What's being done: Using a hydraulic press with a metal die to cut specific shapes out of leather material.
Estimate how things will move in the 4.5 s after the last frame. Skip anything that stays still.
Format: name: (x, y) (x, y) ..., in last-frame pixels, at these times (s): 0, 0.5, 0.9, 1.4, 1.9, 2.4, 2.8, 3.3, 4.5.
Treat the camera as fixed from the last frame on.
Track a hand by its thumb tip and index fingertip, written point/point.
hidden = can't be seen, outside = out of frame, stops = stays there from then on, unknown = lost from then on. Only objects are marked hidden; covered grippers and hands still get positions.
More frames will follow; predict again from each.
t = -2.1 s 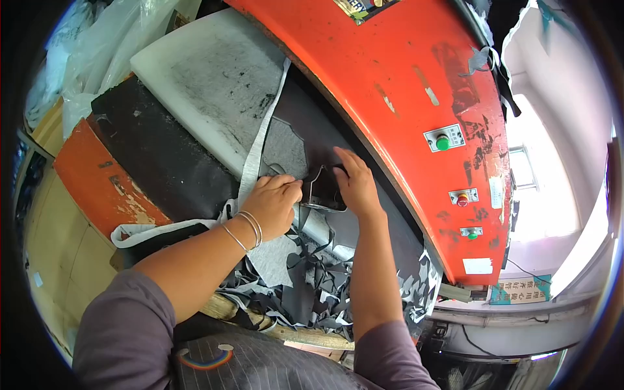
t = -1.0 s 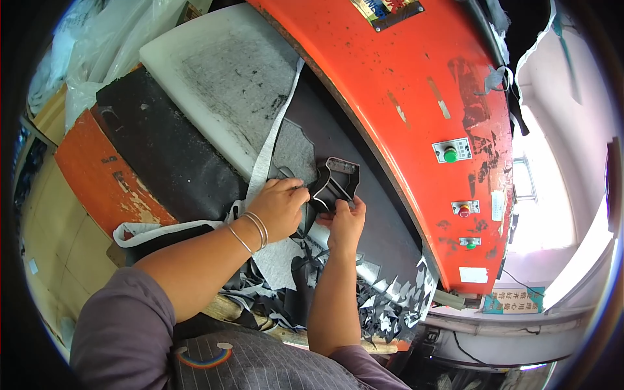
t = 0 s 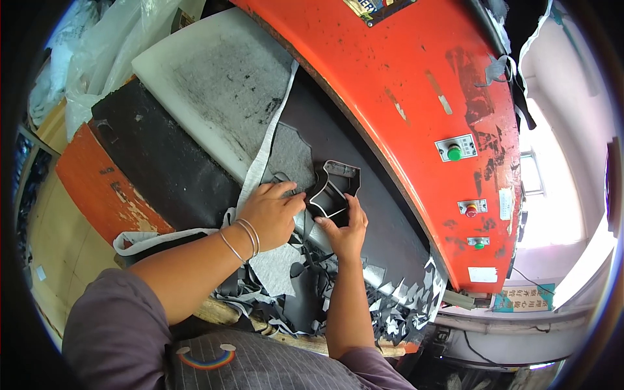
left hand: (289, 214)/(302, 199) (284, 207)/(296, 197) (294, 224)/(308, 203) (301, 216)/(313, 198) (304, 182)/(313, 171) (302, 183)/(311, 170) (307, 188)/(314, 178) (379, 199)/(369, 197) (275, 321)/(255, 316)
right hand: (314, 221)/(345, 197) (317, 221)/(352, 190) (322, 220)/(351, 194) (332, 220)/(354, 188) (326, 216)/(353, 186) (326, 218)/(353, 187) (328, 220)/(356, 190) (475, 291)/(476, 282) (338, 253)/(366, 227)

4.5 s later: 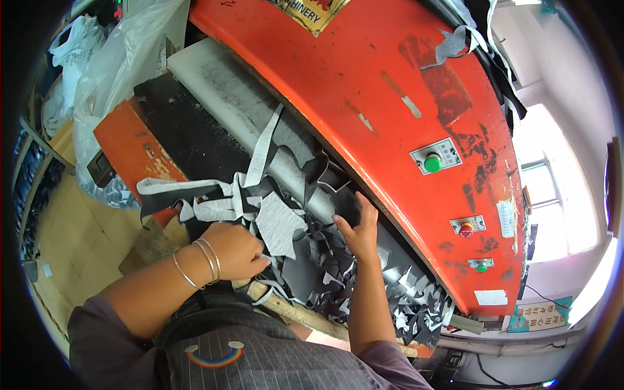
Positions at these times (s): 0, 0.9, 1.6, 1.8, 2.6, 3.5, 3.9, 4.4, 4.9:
metal cutting die: (329, 175) (334, 165) hidden hidden hidden (367, 230) (378, 223) (369, 197) (359, 200)
sliding press table with wooden handle: (273, 214) (281, 214) (281, 214) (281, 214) (295, 206) (291, 210) stops
cut leather piece, black face: hidden hidden hidden hidden hidden hidden (321, 167) (302, 135) (291, 162)
left hand: (266, 263)/(249, 259) (300, 206)/(303, 185) (409, 170)/(400, 169) (454, 176)/(434, 181) (304, 283)/(291, 278) (353, 255)/(347, 203) (334, 185)/(323, 165) (312, 153)/(299, 150) (333, 190)/(342, 170)
right hand: (336, 218)/(361, 194) (320, 187)/(345, 164) (498, 254)/(500, 250) (508, 253)/(510, 265) (315, 313)/(329, 299) (362, 241)/(356, 224) (368, 242)/(371, 236) (364, 219)/(364, 213) (368, 218)/(365, 212)

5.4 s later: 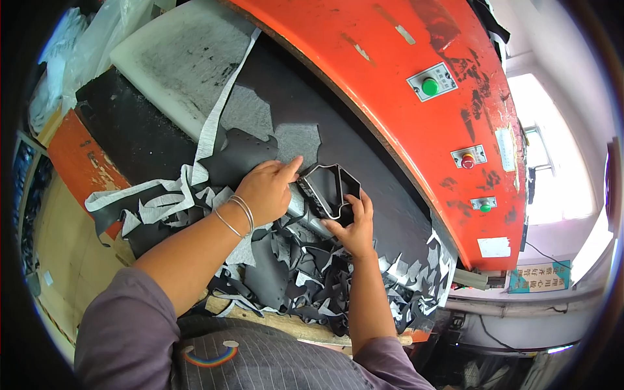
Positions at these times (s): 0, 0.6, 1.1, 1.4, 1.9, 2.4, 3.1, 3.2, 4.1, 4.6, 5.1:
metal cutting die: (330, 192) (328, 180) (329, 176) (342, 186) hidden hidden (346, 202) (346, 202) (352, 217) (349, 148) (346, 147)
cut leather piece, grey backing: hidden hidden hidden hidden hidden hidden hidden hidden (286, 254) (274, 260) (274, 260)
left hand: (283, 186)/(299, 157) (283, 180)/(299, 152) (283, 178)/(299, 150) (288, 182)/(303, 157) (439, 179)/(425, 175) (292, 297)/(271, 295) (291, 271)/(279, 255) (291, 252)/(289, 227) (280, 253)/(272, 235) (315, 199)/(312, 183) (321, 185)/(321, 170)
right hand: (322, 222)/(347, 197) (320, 220)/(345, 195) (317, 221)/(345, 196) (321, 221)/(349, 195) (507, 259)/(509, 258) (362, 315)/(377, 299) (340, 289)/(337, 262) (345, 265)/(342, 234) (341, 244)/(346, 217) (344, 174)/(352, 149) (347, 183)/(369, 158)

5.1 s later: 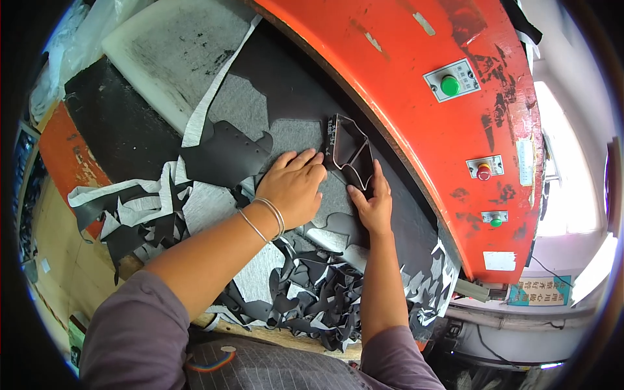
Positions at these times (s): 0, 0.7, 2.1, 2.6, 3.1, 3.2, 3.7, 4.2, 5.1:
metal cutting die: (349, 151) (354, 147) hidden hidden hidden (345, 201) (356, 156) (338, 285) (339, 310)
sliding press table with wooden handle: (232, 207) (232, 207) (232, 207) (232, 207) (246, 219) (244, 219) (247, 214) stops
left hand: (318, 193)/(319, 176) (316, 192)/(321, 173) (428, 181)/(412, 175) (313, 309)/(285, 304) (265, 341)/(248, 328) (266, 344)/(247, 330) (305, 277)/(306, 252) (341, 242)/(344, 212) (296, 164)/(282, 168)
right hand: (348, 190)/(375, 163) (346, 188)/(373, 160) (500, 276)/(501, 268) (394, 310)/(412, 295) (267, 355)/(279, 339) (271, 362)/(278, 342) (340, 186)/(362, 153) (322, 318)/(344, 283) (360, 254)/(373, 227)

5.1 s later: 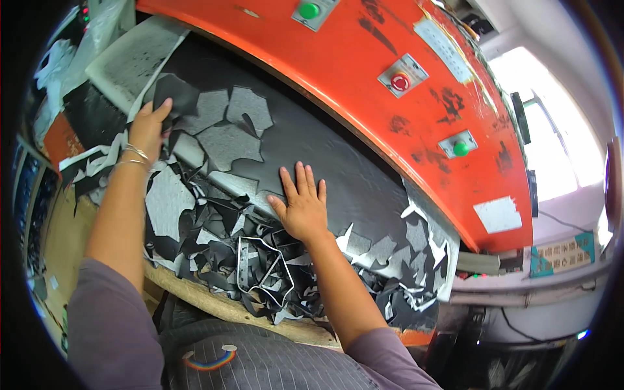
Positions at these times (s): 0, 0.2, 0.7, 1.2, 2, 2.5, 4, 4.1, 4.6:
metal cutting die: (263, 270) (263, 270) (261, 259) (299, 179) (294, 166) (290, 166) stops
cut leather piece, black face: (174, 97) (143, 150) stops
left hand: (175, 104)/(172, 112) (131, 143)/(120, 125) (235, 179)/(239, 169) (232, 177)/(237, 139) (235, 163)/(246, 153) (232, 165)/(243, 157) (239, 145)/(251, 128) stops
right hand: (270, 198)/(284, 170) (255, 225)/(257, 204) (273, 241)/(267, 231) (314, 171)/(314, 174) (275, 191)/(300, 151) (260, 194)/(292, 161) (263, 188)/(289, 154) stops

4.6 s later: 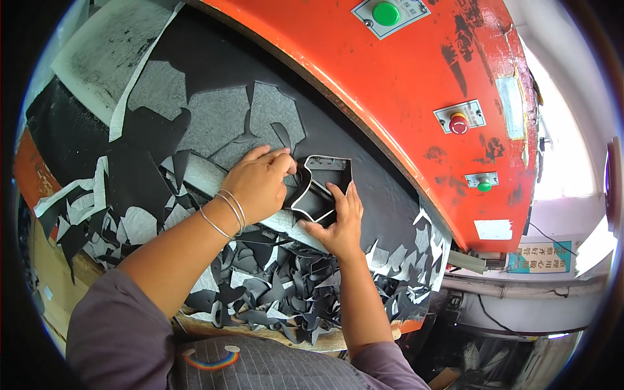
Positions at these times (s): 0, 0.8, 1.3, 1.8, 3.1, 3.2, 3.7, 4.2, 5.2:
metal cutting die: (321, 188) (300, 198) (300, 198) (300, 198) (364, 222) (359, 211) (356, 213) (355, 216) (361, 215)
sliding press table with wooden handle: (185, 207) (185, 207) (185, 207) (199, 226) (193, 215) stops
left hand: (276, 181)/(288, 161) (287, 197)/(281, 184) (271, 339)/(247, 329) (249, 347)/(234, 337) (272, 249)/(275, 212) (294, 248)/(296, 219) (320, 235)/(330, 219) (319, 234)/(329, 220) (320, 223)/(331, 211)
right hand: (300, 225)/(329, 186) (486, 280)/(495, 269) (386, 322)/(413, 312) (259, 354)/(266, 342) (354, 232)/(357, 229) (351, 227)/(355, 223) (336, 252)/(373, 217) (334, 256)/(364, 225) (343, 258)/(384, 224)

